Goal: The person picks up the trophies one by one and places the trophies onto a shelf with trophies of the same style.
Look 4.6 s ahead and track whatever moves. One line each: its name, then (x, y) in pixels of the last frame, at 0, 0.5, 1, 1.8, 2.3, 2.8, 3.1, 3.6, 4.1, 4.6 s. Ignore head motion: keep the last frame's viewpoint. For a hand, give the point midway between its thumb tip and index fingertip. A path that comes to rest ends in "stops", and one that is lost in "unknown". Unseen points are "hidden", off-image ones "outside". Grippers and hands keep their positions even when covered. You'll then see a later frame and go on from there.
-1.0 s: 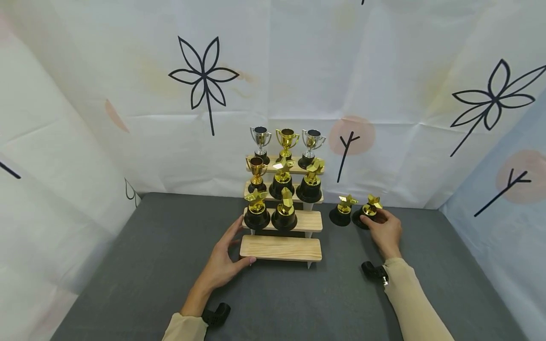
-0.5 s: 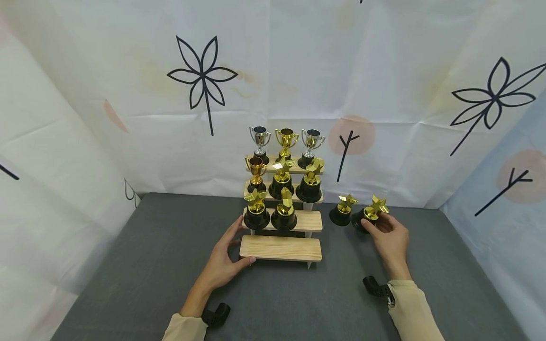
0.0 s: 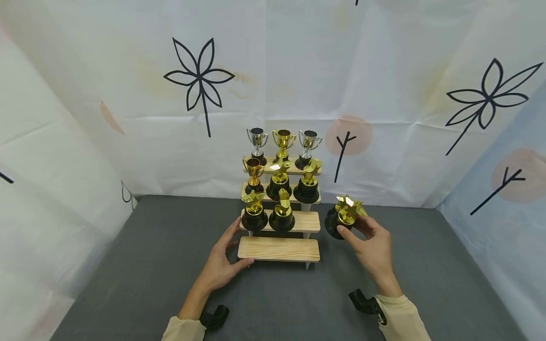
gold star trophy with black base: (343, 217) (317, 215) (312, 214) stops
gold star trophy with black base: (341, 209) (341, 209) (341, 209) (341, 209) (341, 209) (341, 209) (341, 209) (341, 211) (343, 211) (350, 223)
right hand: (345, 221) (317, 219) (311, 218) (309, 217) (321, 217) (344, 217) (348, 214) (345, 211) (344, 211) (351, 226)

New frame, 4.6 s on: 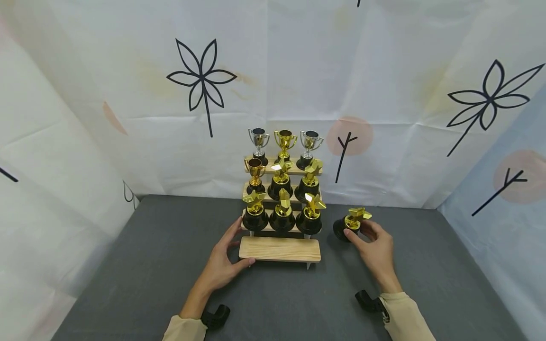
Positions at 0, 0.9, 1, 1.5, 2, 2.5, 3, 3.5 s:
gold star trophy with black base: (351, 224) (312, 249) (304, 249) (271, 247) (257, 246) stops
right hand: (352, 226) (310, 251) (302, 251) (268, 247) (255, 244) stops

